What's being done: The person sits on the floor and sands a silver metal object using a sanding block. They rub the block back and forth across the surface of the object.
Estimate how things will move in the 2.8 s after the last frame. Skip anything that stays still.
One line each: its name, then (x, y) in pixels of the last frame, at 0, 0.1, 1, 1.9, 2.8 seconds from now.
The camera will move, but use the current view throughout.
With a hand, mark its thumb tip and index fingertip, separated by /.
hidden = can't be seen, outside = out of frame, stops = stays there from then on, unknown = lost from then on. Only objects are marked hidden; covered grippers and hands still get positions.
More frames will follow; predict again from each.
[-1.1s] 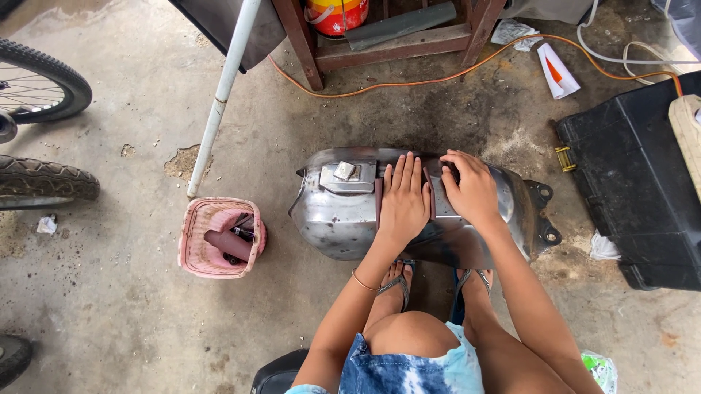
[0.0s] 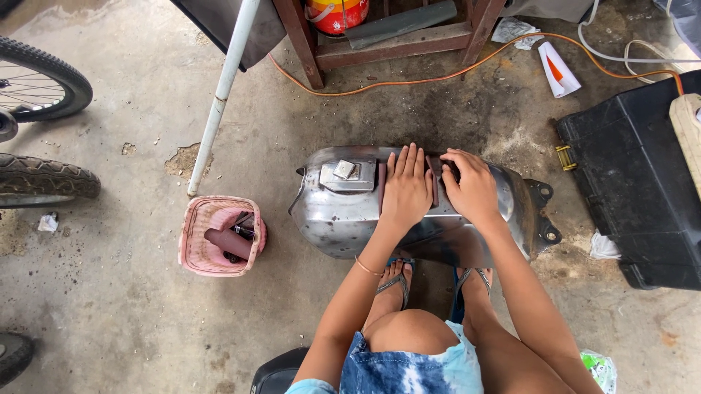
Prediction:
reddish-brown sandpaper sanding block: (409, 187) (408, 194) (404, 161) (405, 184) (406, 192)
left hand: (429, 170)/(421, 149) (429, 179)/(423, 154) (423, 146)/(416, 141) (424, 166)/(419, 148) (423, 173)/(419, 152)

